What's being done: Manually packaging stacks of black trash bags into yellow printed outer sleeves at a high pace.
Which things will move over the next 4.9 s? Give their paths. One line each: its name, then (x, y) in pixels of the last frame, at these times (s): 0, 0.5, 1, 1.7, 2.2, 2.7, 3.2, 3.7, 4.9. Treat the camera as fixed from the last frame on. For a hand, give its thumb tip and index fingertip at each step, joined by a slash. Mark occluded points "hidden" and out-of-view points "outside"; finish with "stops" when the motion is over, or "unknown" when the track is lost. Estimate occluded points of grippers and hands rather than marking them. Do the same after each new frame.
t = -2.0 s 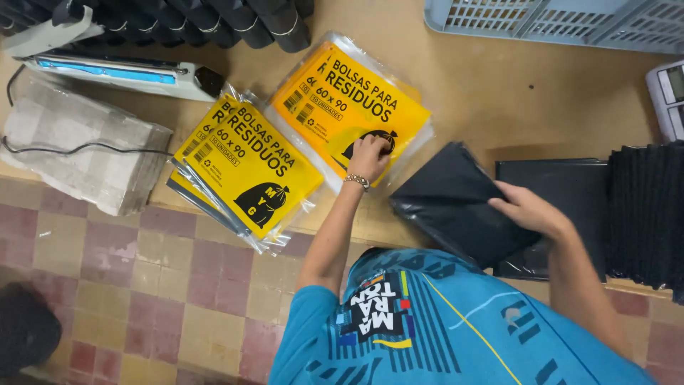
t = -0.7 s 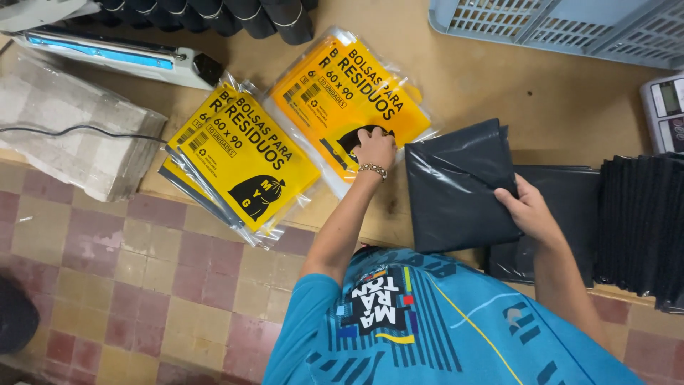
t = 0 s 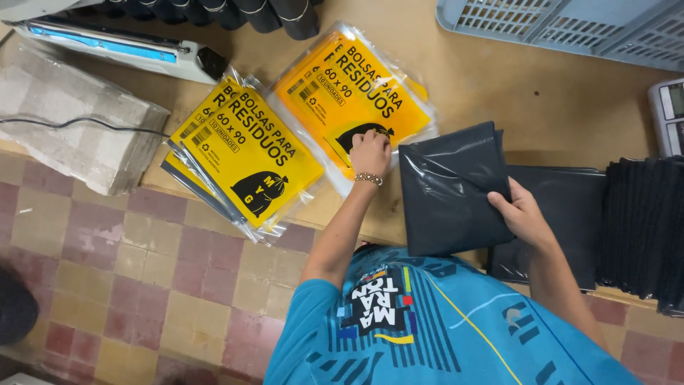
folded black trash bag bundle: (455, 190) (414, 182) (408, 191) (392, 191) (390, 172) hidden hidden hidden hidden
yellow printed sleeve: (361, 104) (356, 97) (351, 97) (371, 106) (404, 167) (231, 123) (232, 144) (238, 150) (238, 150)
folded black trash bag bundle: (558, 221) (558, 221) (558, 221) (558, 221) (558, 221) (558, 221) (566, 221) (510, 212) (472, 182)
yellow printed sleeve: hidden hidden hidden (312, 110) (312, 110) (312, 110) (312, 110) (312, 110) (374, 95)
left hand: (387, 145)/(386, 146) (387, 143)/(383, 136) (397, 151)/(385, 128) (340, 182)/(336, 180) (398, 214)/(399, 195) (208, 159)/(215, 152) (313, 185)/(297, 165) (441, 174)/(435, 172) (385, 146)/(380, 142)
right hand: (491, 191)/(485, 183) (432, 184)/(425, 179) (424, 188)/(421, 183) (426, 149)/(432, 154) (429, 197)/(427, 211) (491, 208)/(505, 184) (501, 209)/(519, 189) (442, 225)/(440, 206) (500, 192)/(499, 175)

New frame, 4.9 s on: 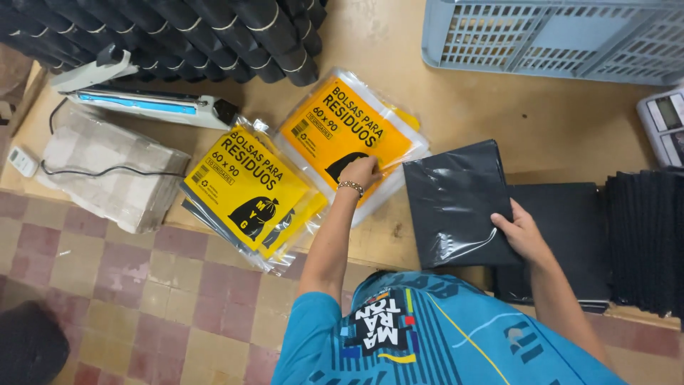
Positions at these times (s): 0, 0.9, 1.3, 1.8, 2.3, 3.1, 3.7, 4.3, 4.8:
folded black trash bag bundle: (460, 205) (479, 196) (442, 206) (396, 225) (392, 224) (392, 224) (359, 212) (283, 197) (210, 183)
yellow printed sleeve: (347, 134) (347, 136) (344, 132) (336, 140) (356, 150) (385, 216) (331, 217) (221, 184) (185, 187)
yellow printed sleeve: hidden hidden hidden hidden (364, 168) (364, 168) (364, 168) (318, 138) (316, 154)
left hand: (381, 175)/(376, 172) (388, 191)/(381, 178) (385, 162)/(384, 163) (390, 188)/(386, 181) (344, 214)/(339, 211) (366, 279)/(366, 280) (316, 238)/(310, 219) (216, 206)/(216, 202) (116, 243)/(112, 220)
right hand: (493, 213)/(490, 197) (515, 207)/(514, 196) (473, 214)/(475, 200) (420, 185)/(425, 180) (424, 184)/(424, 189) (443, 244)/(445, 253) (364, 235)/(355, 227) (347, 178)/(347, 156) (307, 132)/(319, 127)

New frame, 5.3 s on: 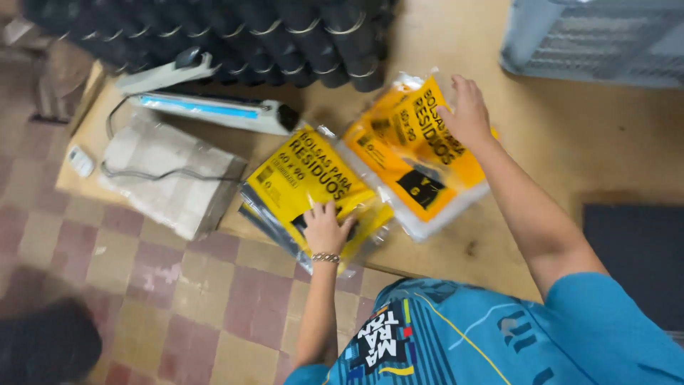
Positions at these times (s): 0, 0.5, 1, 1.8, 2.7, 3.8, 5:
folded black trash bag bundle: (638, 262) (660, 265) (643, 262) (610, 264) (570, 241) (521, 237) (474, 230)
yellow printed sleeve: (427, 128) (436, 127) (417, 137) (442, 141) (436, 143) (427, 145) (419, 151)
left hand: (353, 221)/(332, 207) (474, 174)/(481, 168) (432, 173)/(441, 145) (423, 204)/(426, 201) (443, 167)/(444, 167) (452, 191)/(449, 191) (416, 225)/(410, 222)
right hand: (440, 109)/(453, 78) (581, 267)/(603, 244) (582, 267)/(581, 252) (629, 260)/(663, 260) (612, 245)/(610, 230) (561, 238)/(559, 225) (497, 157)/(508, 153)

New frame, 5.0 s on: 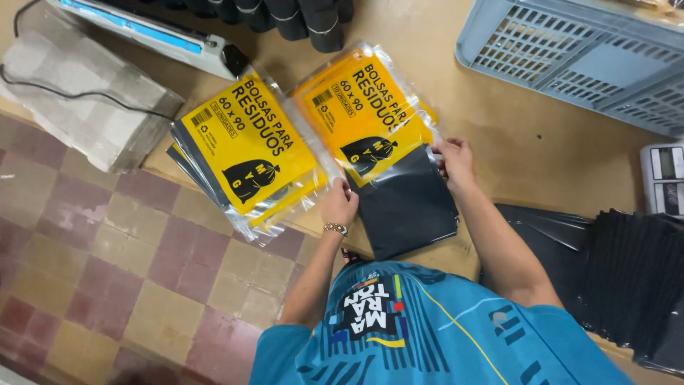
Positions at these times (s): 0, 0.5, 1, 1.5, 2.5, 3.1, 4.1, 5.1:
yellow printed sleeve: (369, 120) (380, 137) (398, 197) (415, 186) (243, 148) (262, 158) (263, 161) (247, 160)
yellow printed sleeve: hidden (395, 139) (395, 139) (395, 139) (399, 155) (414, 156) stops
left hand: (353, 192)/(348, 189) (358, 203)/(357, 200) (356, 258)/(354, 256) (375, 213)/(380, 189) (268, 178)/(259, 177) (236, 123)/(222, 99) (229, 130)/(228, 115) (216, 133)/(216, 113)
right hand: (439, 141)/(449, 139) (445, 169)/(445, 177) (454, 248)/(454, 255) (433, 207)/(428, 204) (364, 168)/(372, 149) (283, 178)/(291, 188) (269, 198)/(282, 199) (223, 187)/(258, 191)

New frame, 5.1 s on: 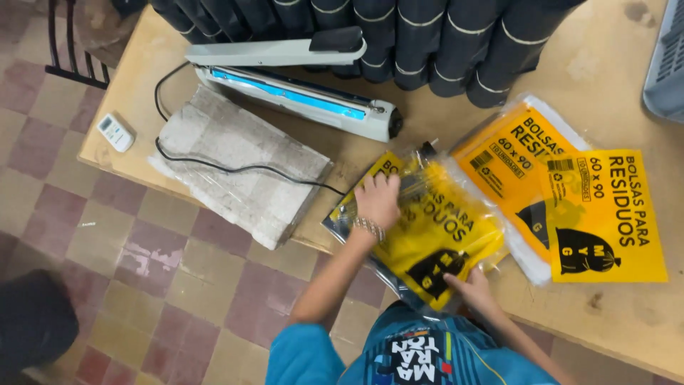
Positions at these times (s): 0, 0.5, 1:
yellow printed sleeve: (438, 237) (439, 246) (442, 258)
left hand: (391, 205)/(391, 184) (389, 225)/(390, 203) (396, 237)/(405, 226)
right hand: (423, 272)/(450, 271) (440, 279)/(464, 276) (445, 274)/(471, 267)

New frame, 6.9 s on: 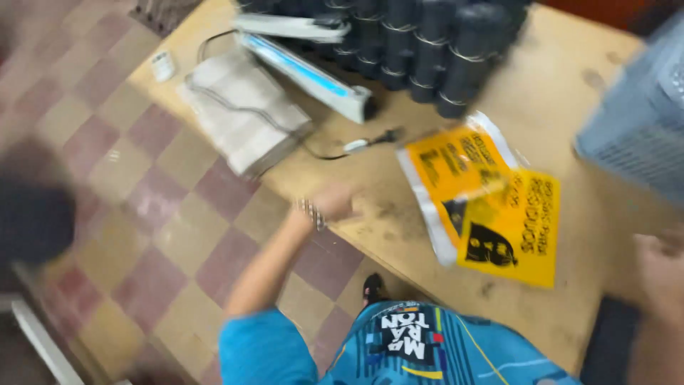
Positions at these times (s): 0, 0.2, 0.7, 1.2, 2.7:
folded black trash bag bundle: (615, 342) (615, 342) outside outside (561, 302)
yellow printed sleeve: (511, 225) (511, 225) (519, 226) (512, 207) (490, 179)
left hand: (359, 208)/(363, 183) (421, 275)/(419, 257) (502, 241)/(504, 208) (582, 280)/(562, 262) (486, 229)/(482, 229)

